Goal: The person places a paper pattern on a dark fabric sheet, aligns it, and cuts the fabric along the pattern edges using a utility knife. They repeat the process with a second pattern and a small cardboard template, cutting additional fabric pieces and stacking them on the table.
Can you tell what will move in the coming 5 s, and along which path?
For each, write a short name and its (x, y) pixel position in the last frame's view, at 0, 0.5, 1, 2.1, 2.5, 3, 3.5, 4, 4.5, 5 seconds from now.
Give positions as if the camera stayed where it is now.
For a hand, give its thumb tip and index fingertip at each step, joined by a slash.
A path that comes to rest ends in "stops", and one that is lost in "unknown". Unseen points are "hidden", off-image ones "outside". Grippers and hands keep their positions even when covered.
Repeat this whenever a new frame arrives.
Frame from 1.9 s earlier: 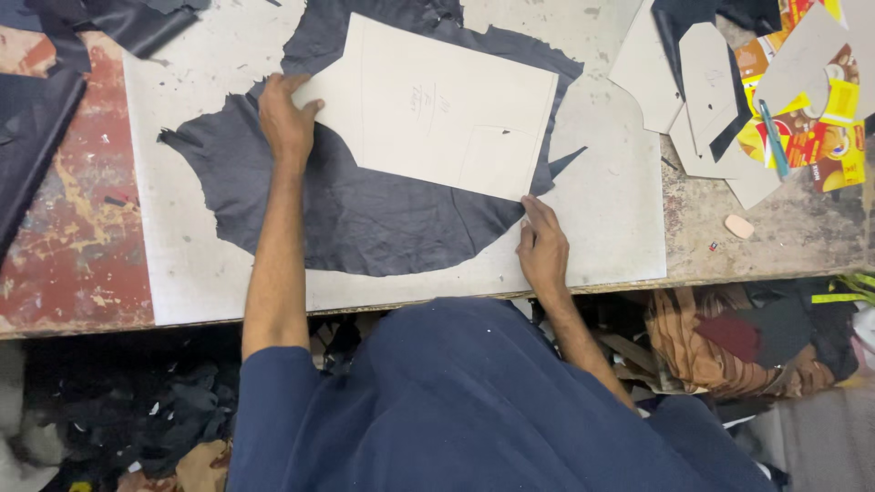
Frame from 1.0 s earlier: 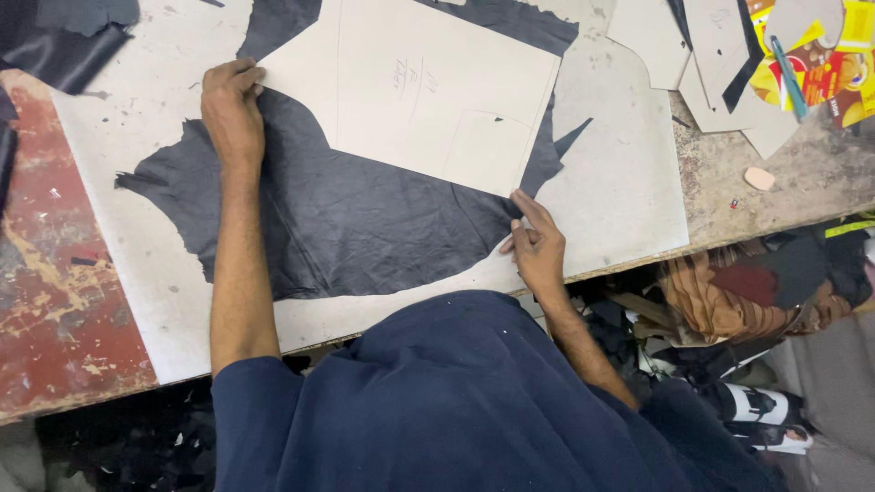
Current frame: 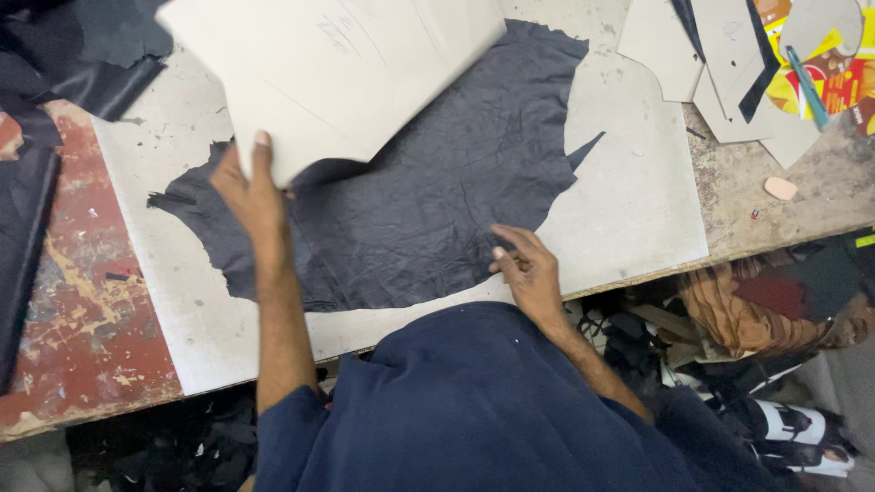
large paper pattern: (335, 55) (393, 130) (411, 202) (476, 294) (512, 307) (516, 306) (475, 255) (476, 264) (390, 187) (446, 189)
dark leather sheet: (390, 212) (390, 212) (390, 212) (390, 212) (390, 212) (379, 348) (344, 435) stops
left hand: (262, 137)/(278, 149) (478, 252)/(478, 252) (296, 227)/(290, 213) (374, 287)/(362, 265) (465, 259)/(474, 191) (364, 109)/(372, 86) (466, 305)/(464, 272) (516, 259)/(572, 224) (331, 218)/(318, 209) (410, 244)/(354, 250)
right hand: (498, 252)/(493, 226) (505, 188)/(514, 165) (538, 247)/(543, 215) (608, 344)/(607, 320) (652, 354)/(649, 333) (661, 366)/(661, 346) (622, 311)/(627, 296) (677, 284)/(682, 285) (522, 271)/(527, 233) (537, 263)/(543, 235)

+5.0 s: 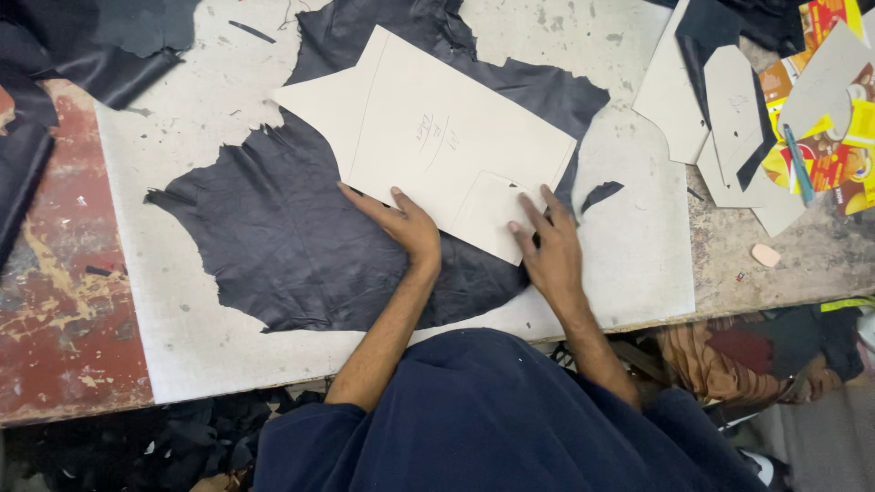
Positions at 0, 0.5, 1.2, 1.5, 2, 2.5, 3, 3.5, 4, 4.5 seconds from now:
large paper pattern: (437, 139) (442, 137) (450, 120) (439, 106) (420, 89) (399, 100) (388, 114) (383, 130) (391, 133) (394, 135)
left hand: (396, 194)/(339, 190) (376, 180)/(348, 151) (394, 168)/(378, 142) (347, 186)/(297, 153) (257, 206)/(203, 191) (459, 232)/(421, 193) (460, 240)/(399, 202) (477, 245)/(415, 211) (482, 249)/(422, 215) (482, 252)/(430, 221)
right hand: (519, 225)/(528, 198) (516, 231)/(528, 197) (527, 219)/(541, 180) (513, 198)/(524, 151) (494, 192)/(474, 117) (468, 180)/(452, 123) (454, 177)/(438, 118) (463, 180)/(427, 133) (477, 182)/(432, 133) (467, 173)/(433, 140)

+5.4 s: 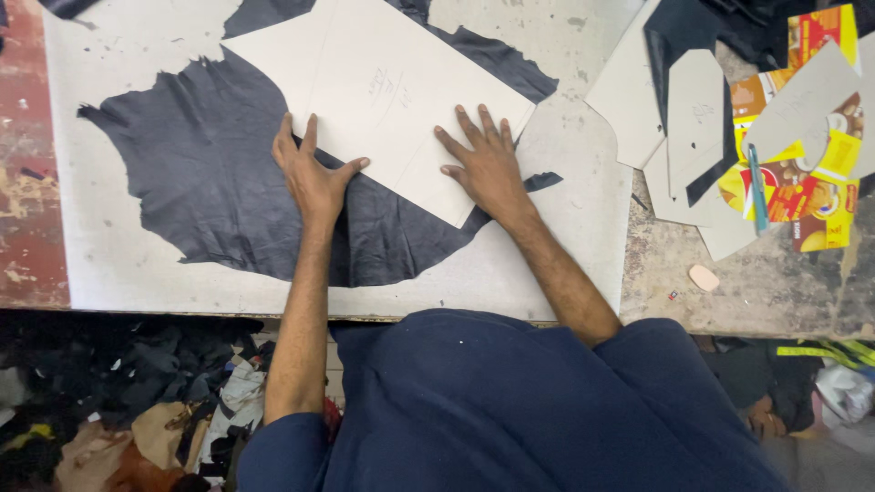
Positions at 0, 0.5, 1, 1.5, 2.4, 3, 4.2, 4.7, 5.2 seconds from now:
large paper pattern: (390, 102) (380, 109) (378, 110) (376, 109) (395, 102) (414, 101) stops
teal utility knife: (757, 187) (757, 187) (757, 187) (757, 187) (757, 187) (784, 168) outside hidden hidden
left hand: (368, 165)/(312, 122) (325, 157)/(293, 137) (328, 146)/(304, 122) (337, 124)/(329, 94) (418, 122)/(407, 50) (422, 143)/(414, 51) (509, 175)/(507, 72) (462, 171)/(465, 61) (417, 167)/(421, 59)
right hand: (442, 174)/(435, 131) (469, 208)/(429, 149) (470, 212)/(434, 151) (473, 204)/(440, 141) (474, 187)/(428, 122) (732, 188)/(751, 163) (455, 5)/outside unknown

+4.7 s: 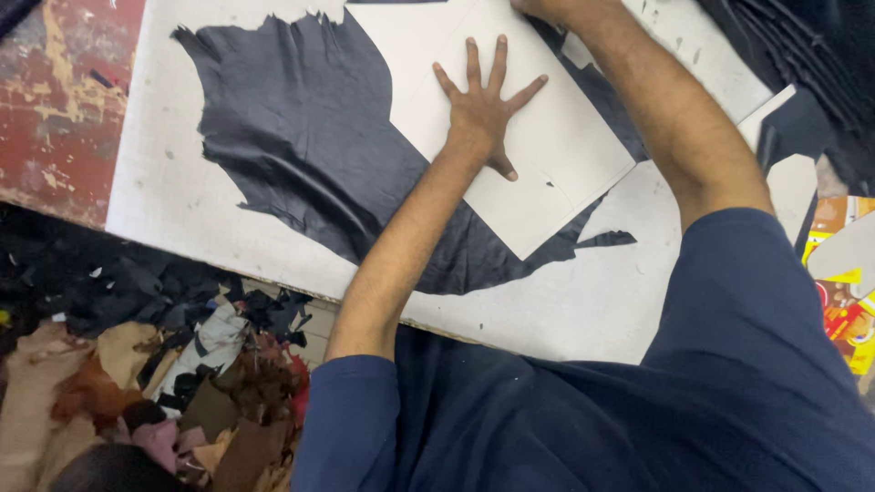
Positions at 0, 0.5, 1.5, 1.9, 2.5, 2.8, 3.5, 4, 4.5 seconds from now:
teal utility knife: hidden hidden (635, 186) (638, 215) (525, 343) (568, 380) (470, 22) (349, 23) (440, 22)
left hand: (507, 182)/(545, 76) (462, 164)/(500, 59) (501, 140)/(556, 94) (547, 222)/(614, 169) (554, 232)/(619, 176) (538, 218)/(606, 162) (420, 86)/(390, 34) (420, 121)/(377, 53) (423, 128)/(373, 59)

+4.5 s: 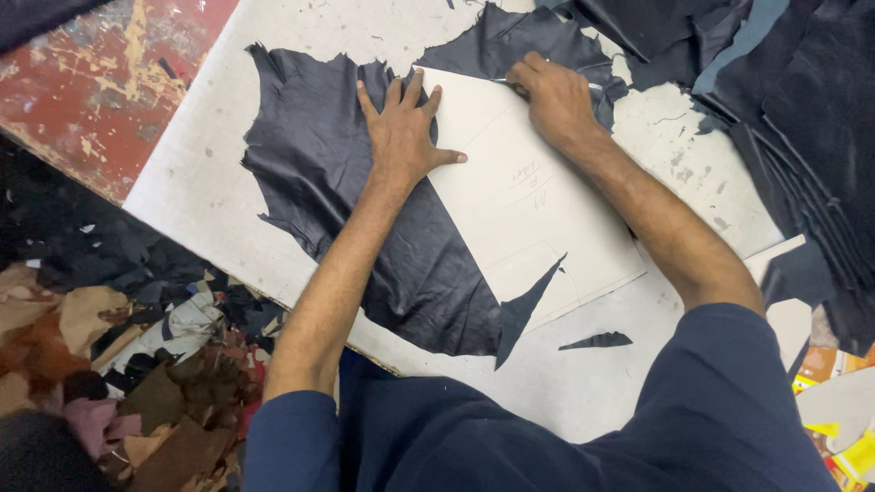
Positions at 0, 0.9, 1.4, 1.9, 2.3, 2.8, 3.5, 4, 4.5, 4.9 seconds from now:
large paper pattern: (530, 191) (530, 191) (530, 191) (530, 191) (530, 191) (530, 191) (530, 191) (530, 191) (530, 191) (534, 149)
teal utility knife: (513, 82) (679, 1) (617, 105) (557, 207) (475, 95) (510, 155) (497, 228) (527, 260) (587, 363) (699, 390)
long ragged leather offcut: hidden (570, 50) (692, 265) (664, 358) stops
small triangular leather scrap: (520, 310) (520, 310) (520, 310) (520, 310) (520, 310) (520, 310) (520, 310) (520, 310) (588, 408) (603, 449)
left hand: (463, 166)/(434, 92) (467, 164)/(439, 90) (473, 133)/(446, 56) (472, 50)/(472, 43) (507, 90)/(518, 88) (556, 129)/(541, 112) (535, 186)/(535, 125) unknown
right hand: (526, 84)/(515, 83) (602, 36)/(594, 28) (696, 271)/(688, 273) (557, 208)/(556, 186) (495, 119)/(495, 99) (530, 186)/(530, 165) (507, 240)/(512, 218) (533, 259)/(533, 247) (586, 359)/(586, 334) (564, 244)/(632, 196)

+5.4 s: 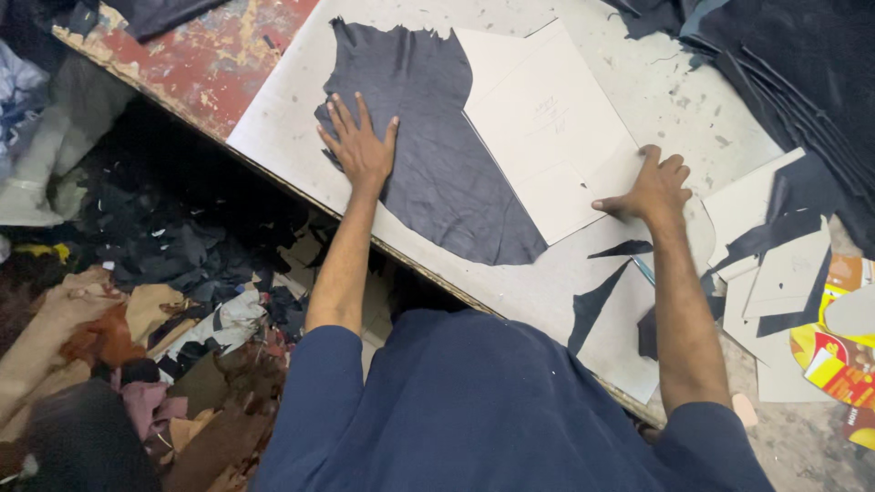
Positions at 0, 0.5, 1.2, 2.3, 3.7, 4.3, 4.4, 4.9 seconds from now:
large paper pattern: (544, 126) (584, 125) outside outside stops
floppy dark leather piece: hidden hidden hidden hidden (215, 33) outside (566, 99) (661, 100)
left hand: (398, 115)/(353, 86) (419, 128)/(380, 101) (512, 274)/(519, 269) (514, 341)/(527, 327) (187, 18)/(135, 36) (485, 43)/(509, 45) (567, 114)/(578, 118) (593, 50)/(604, 39)
right hand: (596, 208)/(649, 152) (668, 201)/(702, 182) outside (656, 473)/(683, 487) (582, 271)/(587, 258) (551, 185)/(609, 150) (573, 175)/(657, 138) (720, 228)/(729, 201)

